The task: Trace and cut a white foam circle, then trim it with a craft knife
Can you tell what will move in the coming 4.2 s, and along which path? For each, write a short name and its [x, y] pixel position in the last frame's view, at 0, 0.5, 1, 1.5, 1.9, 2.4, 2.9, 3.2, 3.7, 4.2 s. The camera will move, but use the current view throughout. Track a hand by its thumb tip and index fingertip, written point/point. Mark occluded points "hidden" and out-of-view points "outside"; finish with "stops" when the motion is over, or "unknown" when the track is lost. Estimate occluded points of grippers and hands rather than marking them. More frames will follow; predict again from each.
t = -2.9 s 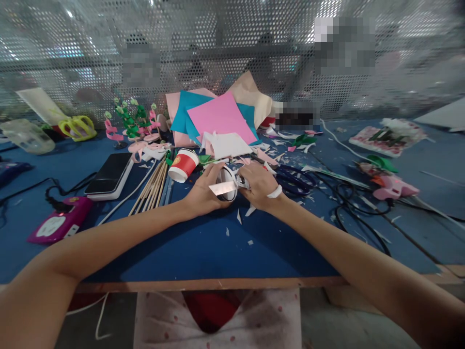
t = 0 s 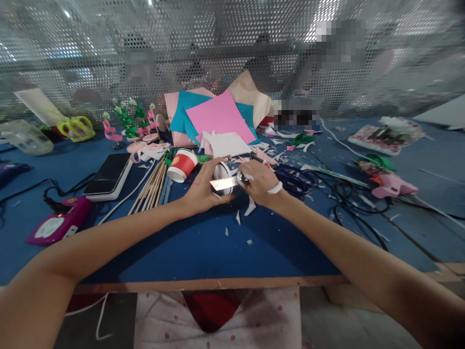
craft knife: [236, 179] [236, 177] [235, 183] [234, 178] [234, 178] [237, 180] [237, 176] [239, 170] [241, 173] [239, 178]
paper cup with white foam circle: [222, 179] [222, 177] [224, 183] [224, 181] [223, 179] [223, 180] [228, 189] [224, 183] [221, 176] [222, 178]
left hand: [232, 197]/[228, 162] [232, 195]/[226, 161] [233, 199]/[231, 164] [237, 202]/[229, 157] [233, 196]/[225, 164] [234, 198]/[227, 164] [234, 206]/[237, 173] [235, 200]/[226, 165] [233, 191]/[218, 162] [235, 196]/[222, 165]

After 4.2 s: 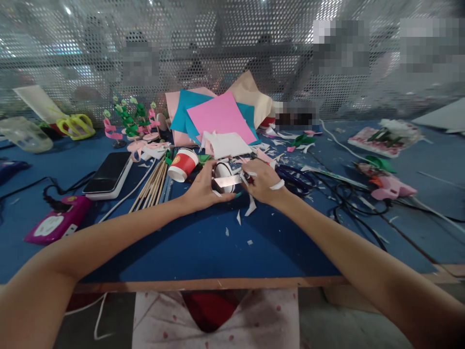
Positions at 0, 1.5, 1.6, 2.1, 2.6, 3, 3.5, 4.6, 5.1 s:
right hand: [239, 176]/[242, 180] [238, 175]/[245, 179] [238, 175]/[245, 180] [236, 178]/[244, 180] [232, 180]/[241, 175] [243, 186]/[241, 176] [242, 188]/[243, 176] [237, 188]/[245, 178] [234, 186]/[241, 176]

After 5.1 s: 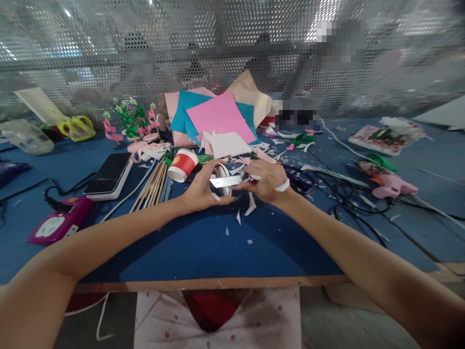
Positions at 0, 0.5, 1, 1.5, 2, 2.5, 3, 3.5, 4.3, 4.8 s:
paper cup with white foam circle: [221, 181] [223, 183] [222, 181] [223, 183] [229, 192] [223, 178] [221, 176] [222, 177] [226, 186] [223, 178]
left hand: [234, 200]/[227, 165] [234, 201]/[229, 167] [235, 200]/[229, 164] [234, 201]/[231, 166] [235, 208]/[241, 175] [234, 198]/[228, 158] [235, 196]/[226, 158] [235, 198]/[225, 159] [238, 207]/[236, 165] [236, 198]/[227, 161]

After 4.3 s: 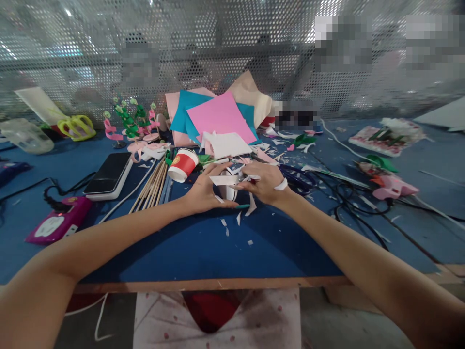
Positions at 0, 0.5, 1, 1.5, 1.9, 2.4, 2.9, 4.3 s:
paper cup with white foam circle: [227, 186] [223, 179] [222, 179] [222, 181] [221, 179] [225, 184] [222, 180] [221, 175]
left hand: [238, 208]/[236, 165] [236, 199]/[227, 161] [236, 197]/[227, 160] [236, 202]/[229, 163] [236, 198]/[228, 161] [236, 204]/[234, 165] [236, 199]/[228, 160] [234, 193]/[224, 157]

